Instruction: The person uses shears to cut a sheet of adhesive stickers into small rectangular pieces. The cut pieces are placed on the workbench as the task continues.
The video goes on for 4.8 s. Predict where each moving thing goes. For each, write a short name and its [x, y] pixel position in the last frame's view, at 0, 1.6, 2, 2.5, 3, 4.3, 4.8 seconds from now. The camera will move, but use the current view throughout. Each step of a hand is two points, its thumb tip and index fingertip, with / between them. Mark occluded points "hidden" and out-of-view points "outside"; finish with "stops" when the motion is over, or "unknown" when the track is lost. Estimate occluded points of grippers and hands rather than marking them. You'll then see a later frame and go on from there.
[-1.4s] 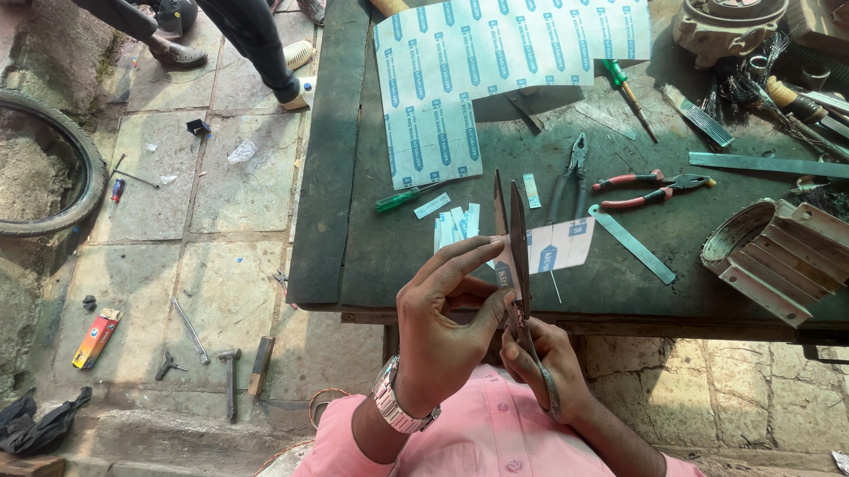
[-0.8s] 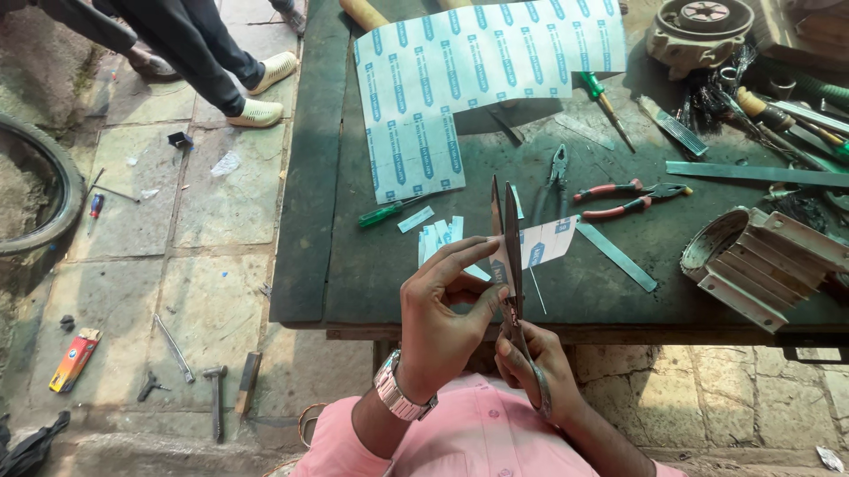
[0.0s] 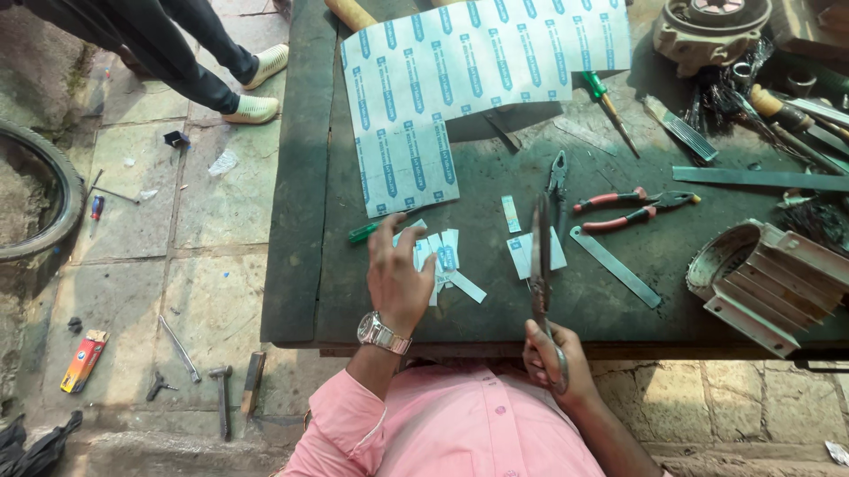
large metal shears: [541, 294] hidden [455, 338] [452, 352] stops
small piece of blue-printed sticker sheet: [533, 252] [392, 241] [399, 258] [410, 279] [411, 281] [416, 287] [418, 290]
left hand: [440, 258]/[428, 235] [380, 276]/[369, 262] [387, 314]/[367, 289] [385, 332]/[361, 297] [385, 334]/[363, 293] [389, 334]/[369, 300] [387, 335]/[362, 297]

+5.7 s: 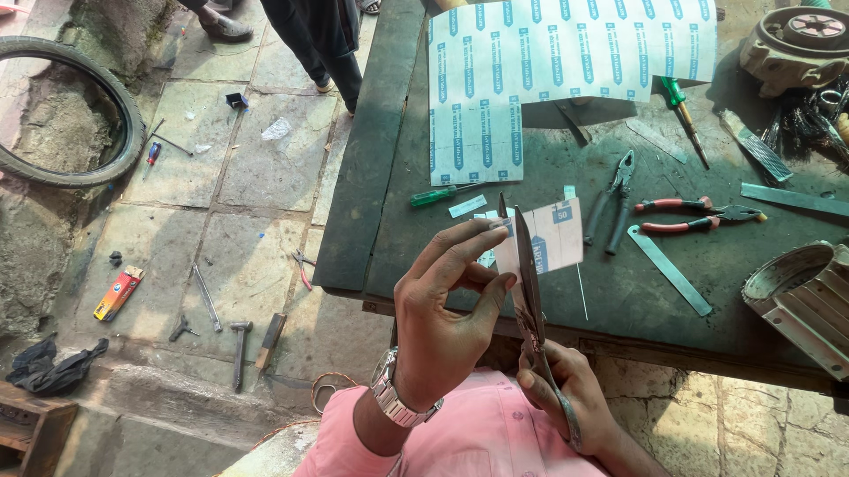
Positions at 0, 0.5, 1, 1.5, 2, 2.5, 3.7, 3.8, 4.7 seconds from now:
large metal shears: [531, 318] [532, 316] [540, 318] [539, 315] [538, 314] [539, 314] [545, 319] stops
small piece of blue-printed sticker sheet: [540, 240] [540, 238] [558, 253] [558, 251] [559, 252] [559, 254] [568, 268] [568, 269] [570, 256]
left hand: [507, 278]/[502, 232] [509, 278]/[503, 229] [524, 293]/[521, 244] [525, 293]/[523, 242] [524, 296]/[521, 241] [529, 301]/[524, 245] [534, 316]/[534, 260] [534, 316]/[535, 260] [542, 317]/[540, 260]

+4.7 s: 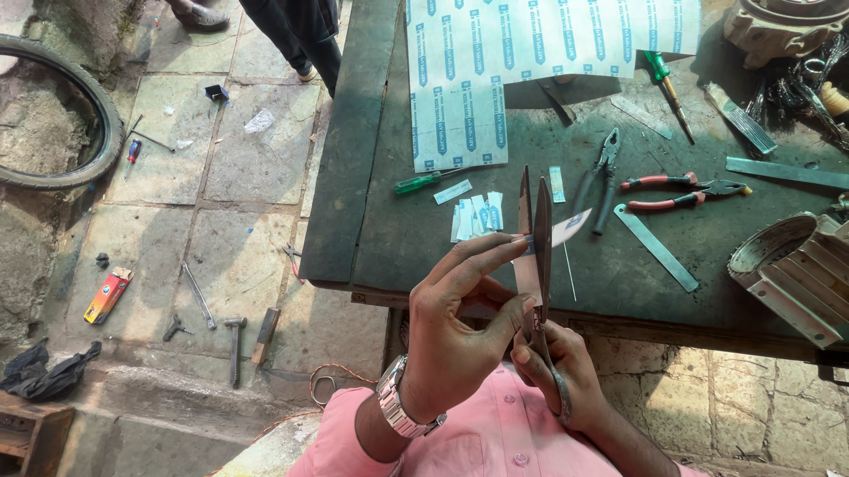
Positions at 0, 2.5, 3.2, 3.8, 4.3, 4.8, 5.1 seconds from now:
large metal shears: [540, 302] hidden [514, 273] [504, 296] [502, 298] stops
small piece of blue-printed sticker sheet: [553, 238] [440, 196] [432, 199] [444, 196] [415, 208] [439, 222] [453, 218]
left hand: [528, 301]/[524, 244] [436, 221]/[427, 198] [422, 230]/[413, 200] [433, 230]/[419, 203] [417, 245]/[400, 221] [424, 251]/[411, 229] [444, 257]/[431, 221]

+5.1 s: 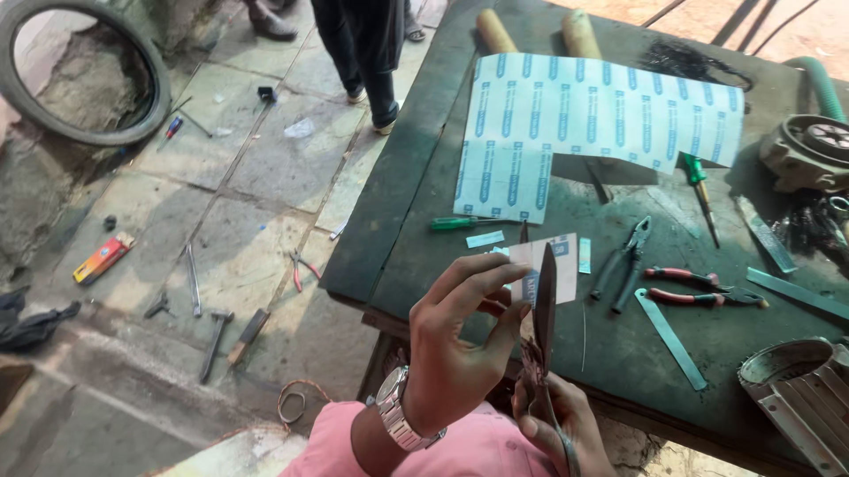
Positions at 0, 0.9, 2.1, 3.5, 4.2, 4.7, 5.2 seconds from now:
large metal shears: [537, 355] [550, 360] [548, 358] [543, 348] [555, 346] stops
small piece of blue-printed sticker sheet: [544, 270] [571, 275] [568, 277] [570, 273] [585, 288] stops
left hand: [524, 305]/[525, 269] [545, 309]/[548, 272] [540, 311]/[544, 269] [543, 309]/[550, 258] [553, 322]/[562, 273] stops
right hand: [522, 422]/[523, 403] [532, 425]/[529, 409] [525, 409]/[533, 417] [523, 398]/[529, 409] [531, 396]/[532, 404] stops

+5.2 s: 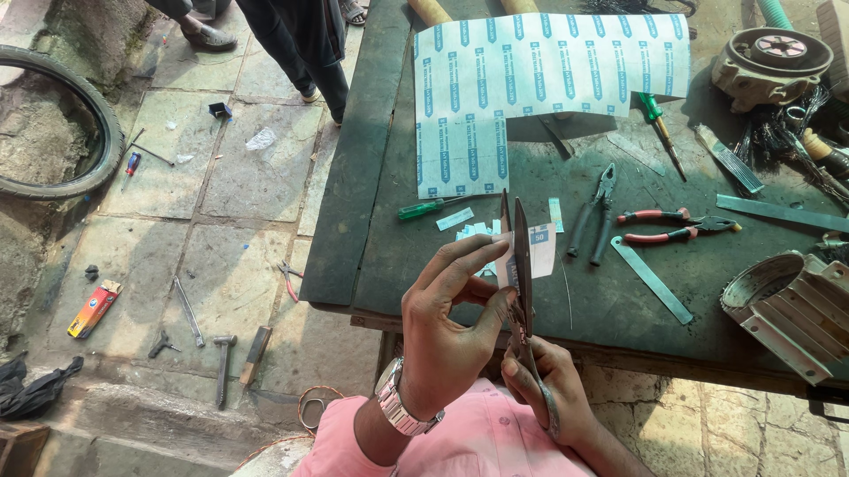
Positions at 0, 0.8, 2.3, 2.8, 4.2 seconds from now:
large metal shears: [520, 313] [522, 311] [620, 348] [621, 349] [558, 327]
small piece of blue-printed sticker sheet: [528, 254] [535, 253] [549, 250] [548, 244] [540, 216]
left hand: [508, 293]/[505, 243] [515, 293]/[512, 241] [557, 275]/[545, 230] [551, 262]/[544, 234] [535, 247]/[529, 222]
right hand: [504, 363]/[511, 375] [507, 362]/[512, 373] [595, 373]/[597, 398] [598, 378]/[600, 401] [550, 382]/[547, 381]

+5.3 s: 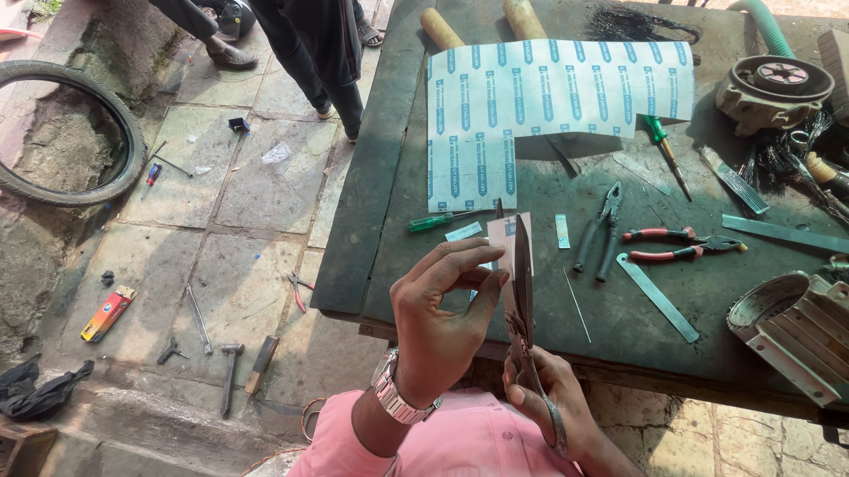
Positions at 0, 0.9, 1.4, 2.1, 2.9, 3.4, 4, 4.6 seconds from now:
left hand: [503, 275]/[497, 252] [504, 285]/[499, 259] [505, 289]/[499, 261] stops

